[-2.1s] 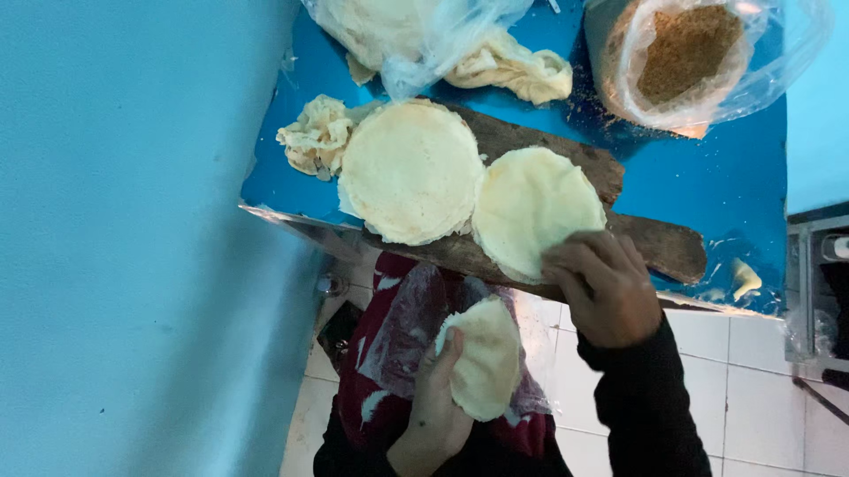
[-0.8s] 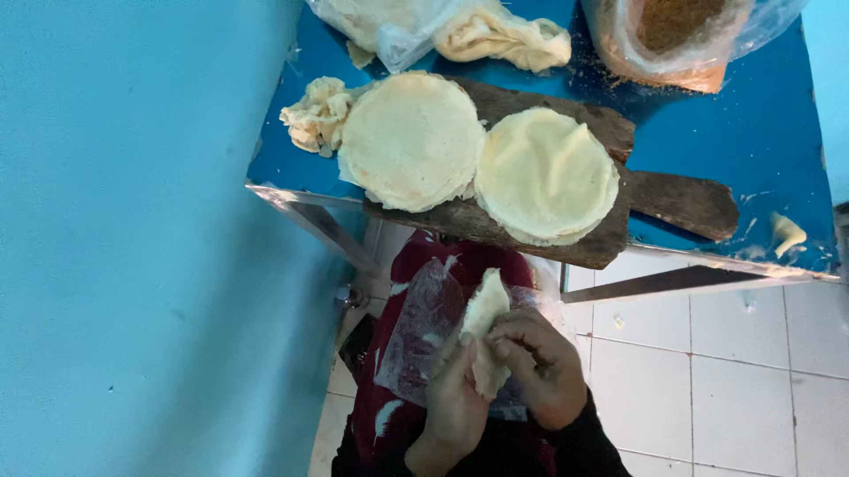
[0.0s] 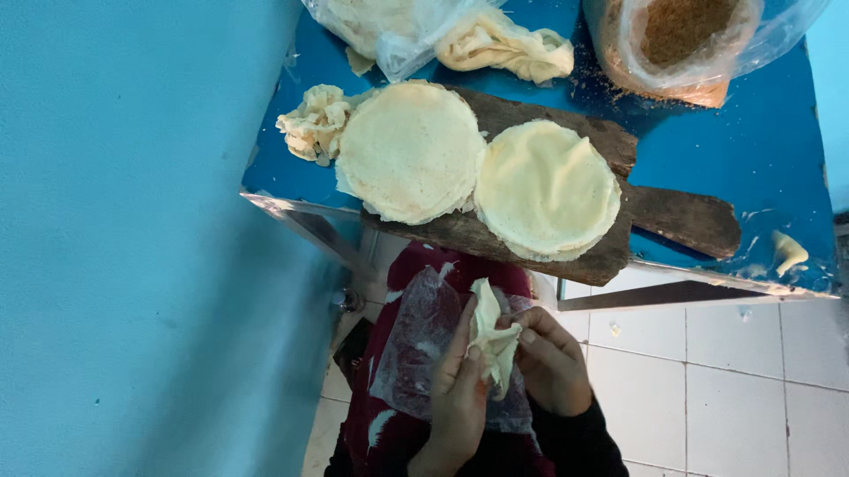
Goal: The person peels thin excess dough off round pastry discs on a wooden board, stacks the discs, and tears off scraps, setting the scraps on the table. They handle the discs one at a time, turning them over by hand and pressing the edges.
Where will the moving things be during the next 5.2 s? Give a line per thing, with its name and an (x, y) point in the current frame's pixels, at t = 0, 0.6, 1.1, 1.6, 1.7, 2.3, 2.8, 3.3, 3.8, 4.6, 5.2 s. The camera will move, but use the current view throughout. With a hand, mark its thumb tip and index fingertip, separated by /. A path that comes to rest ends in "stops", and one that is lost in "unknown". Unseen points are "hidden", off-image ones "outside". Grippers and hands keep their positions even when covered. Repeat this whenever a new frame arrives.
thin round pastry sheet: (491, 337) (480, 343) (479, 352) (440, 336) (432, 332) (470, 350) (472, 350) (475, 350) (500, 311) (471, 306) (433, 318)
thin round pastry sheet: hidden hidden (491, 328) (519, 329) (544, 327) (540, 177) (547, 188) stops
thin round pastry sheet: hidden hidden hidden hidden hidden hidden hidden hidden hidden (513, 313) (603, 319)
left hand: (475, 346)/(475, 306) (482, 343)/(480, 309) (467, 335)/(474, 333) (421, 332)/(428, 314) (398, 335)/(405, 319) (503, 325)/(486, 285) (544, 258)/(537, 246) (527, 254)/(520, 226) (466, 258)/(501, 258) (441, 308)/(446, 276) (370, 299)/(383, 276)
right hand: (527, 334)/(516, 326) (508, 344)/(503, 334) (500, 334)/(501, 325) (564, 320)/(557, 317) (609, 319)/(612, 308) (595, 138)/(607, 122) (604, 171)/(619, 142) (555, 145)/(543, 125) (542, 260)/(545, 235) (541, 322)/(537, 310) (670, 287)/(693, 279)

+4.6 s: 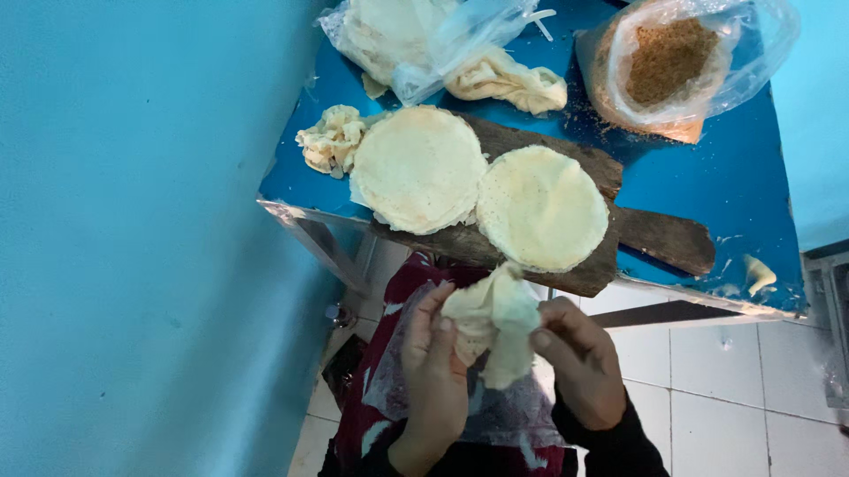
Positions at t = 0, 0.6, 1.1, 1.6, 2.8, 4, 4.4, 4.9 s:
thin round pastry sheet: (472, 318) (436, 328) (459, 337) hidden (506, 283) (544, 256) (528, 289) (541, 237)
thin round pastry sheet: (512, 325) (595, 332) (551, 288) (545, 207) (540, 189) stops
left hand: (444, 319)/(448, 289) (376, 309)/(389, 287) (495, 274)/(504, 275) (507, 170)/(499, 170) (530, 253)/(526, 239) (496, 228)/(487, 226) (488, 245)/(477, 233) (504, 203)/(526, 198)
right hand: (537, 334)/(533, 323) (655, 302)/(675, 295) (579, 246)/(587, 237) (574, 168)/(580, 146) (542, 238)/(544, 187) (564, 236)/(554, 217) (574, 254)/(558, 234) (574, 215)/(571, 202)

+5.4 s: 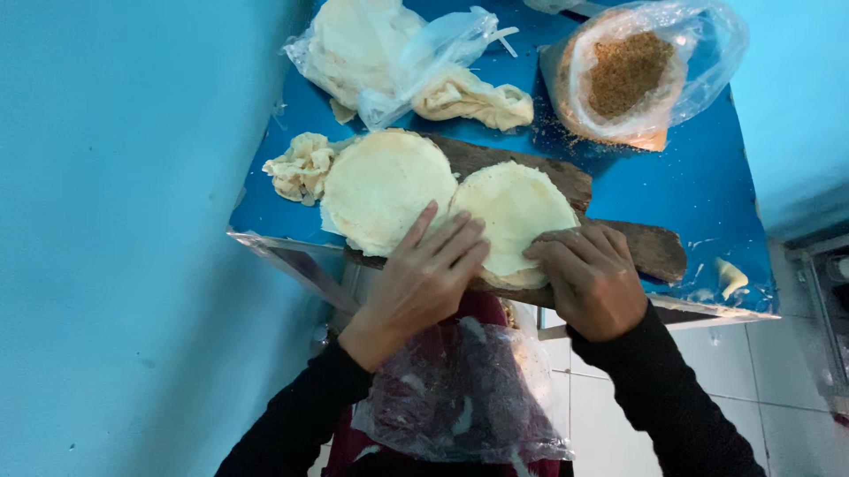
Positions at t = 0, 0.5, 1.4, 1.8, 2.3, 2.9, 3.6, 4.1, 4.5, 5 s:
thin round pastry sheet: (512, 219) (521, 201) (521, 201) (521, 201) (521, 201) (521, 201) hidden hidden hidden hidden
thin round pastry sheet: hidden hidden (377, 183) (378, 183) (377, 171) (411, 153) (523, 179) (518, 215) (522, 212) (525, 220)
left hand: (476, 266)/(483, 242) (398, 240)/(394, 216) (408, 245)/(366, 212) (406, 244)/(363, 211) (406, 244)/(343, 203) (388, 235)/(338, 191) (462, 206)/(447, 173) (470, 195)/(471, 186) (483, 172)/(470, 182) (497, 244)/(490, 217)
right hand: (547, 264)/(536, 255) (450, 242)/(440, 216) (410, 229)/(404, 214) (409, 235)/(404, 217) (400, 156)/(400, 146) (401, 77)/(405, 67) (555, 117)/(549, 100) (552, 192)/(558, 174) (567, 187)/(574, 183) (559, 201)/(576, 191)

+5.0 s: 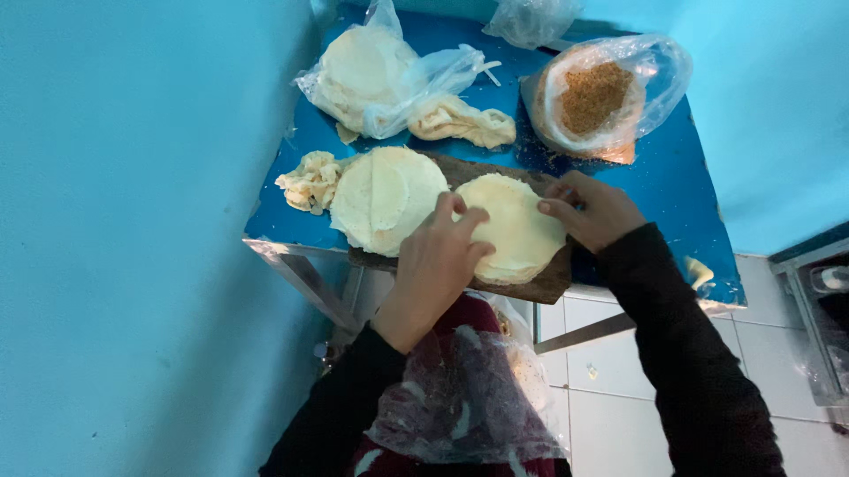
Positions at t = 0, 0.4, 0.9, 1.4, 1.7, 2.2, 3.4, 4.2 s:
thin round pastry sheet: (511, 225) (503, 224) (506, 223) (502, 224) (505, 224) (504, 223) (515, 205) (515, 205)
thin round pastry sheet: hidden hidden hidden hidden hidden hidden (399, 191) (444, 178)
left hand: (486, 246)/(478, 221) (472, 228)/(460, 223) (462, 219)/(465, 204) (460, 217)/(476, 207) (462, 211)/(476, 201) (453, 209)/(465, 196) (387, 225)/(359, 197) (379, 211)/(377, 196)
right hand: (541, 209)/(556, 200) (515, 194)/(522, 180) (512, 190)/(515, 171) (521, 263)/(520, 246) (516, 265)/(515, 256) (523, 271)/(518, 260) (397, 201)/(392, 196) (436, 158)/(444, 153)

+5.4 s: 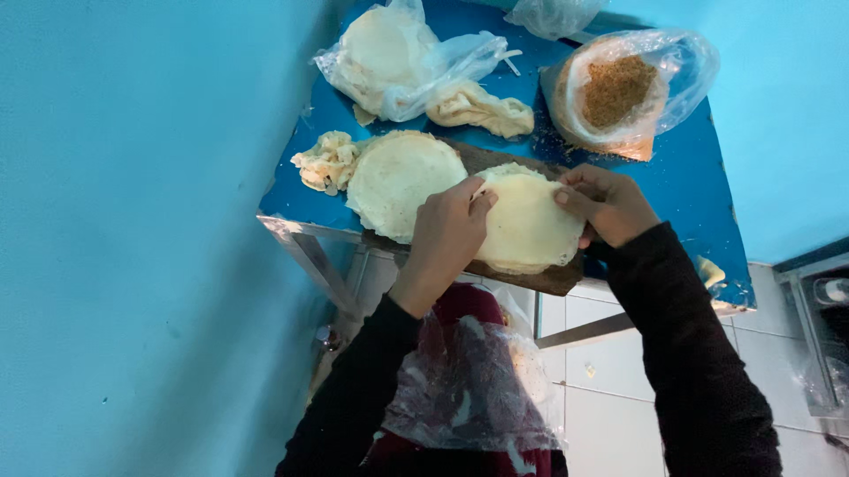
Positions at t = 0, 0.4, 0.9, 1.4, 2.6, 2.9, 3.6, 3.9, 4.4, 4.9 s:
thin round pastry sheet: (528, 221) (530, 204) (526, 207) (527, 204) (503, 198) stops
stack of round pastry sheets: (403, 183) (403, 183) (403, 183) (403, 183) (401, 166) (459, 103) (416, 207) (456, 185) (453, 215) (427, 353)
left hand: (493, 193)/(484, 193) (489, 178)/(484, 165) (490, 239)/(494, 224) (480, 239)/(477, 235) (374, 185)/(362, 152) (348, 198)/(366, 175) (385, 222)/(410, 196) (347, 194)/(381, 157) (361, 226)/(357, 202) (362, 348)/(419, 327)
right hand: (562, 194)/(561, 194) (562, 186)/(557, 176) (549, 258)/(548, 241) (549, 266)/(540, 249) (424, 167)/(431, 156) (470, 89)/(472, 88) (420, 308)/(429, 214) (490, 199)/(464, 173) (510, 208)/(483, 175) (476, 343)/(504, 297)

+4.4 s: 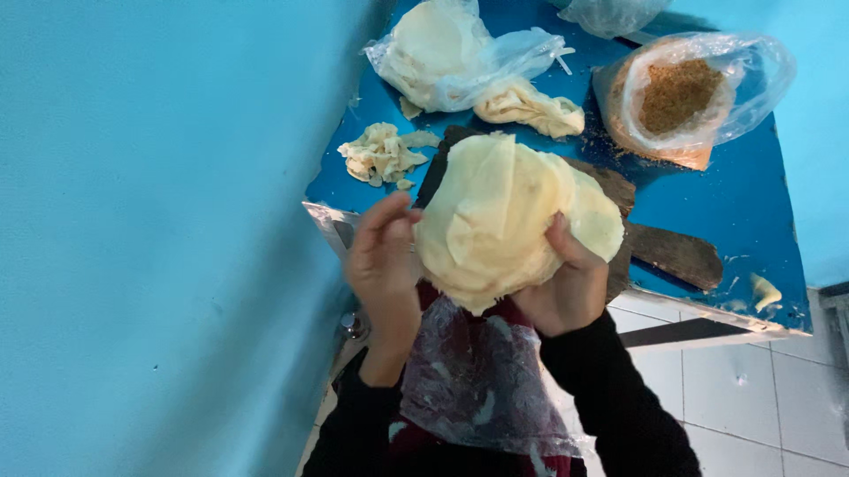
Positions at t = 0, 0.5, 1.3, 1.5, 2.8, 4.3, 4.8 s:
stack of round pastry sheets: (494, 220) (453, 352) (480, 359) (483, 358) (462, 342) (510, 384) (541, 380)
torn thin pastry sheet: hidden (473, 337) (499, 335) (496, 332) (521, 465) (561, 222) (559, 225)
left hand: (404, 226)/(401, 202) (392, 345)/(449, 328) (452, 369)/(487, 357) (436, 363)/(477, 350) (423, 343)/(458, 326) (461, 371)/(506, 364) (476, 371)/(554, 358)
right hand: (560, 219)/(531, 182) (507, 351)/(540, 306) (495, 346)/(500, 330) (504, 350)/(499, 336) (549, 436)/(539, 429) (606, 228)/(619, 205) (613, 224)/(621, 205)

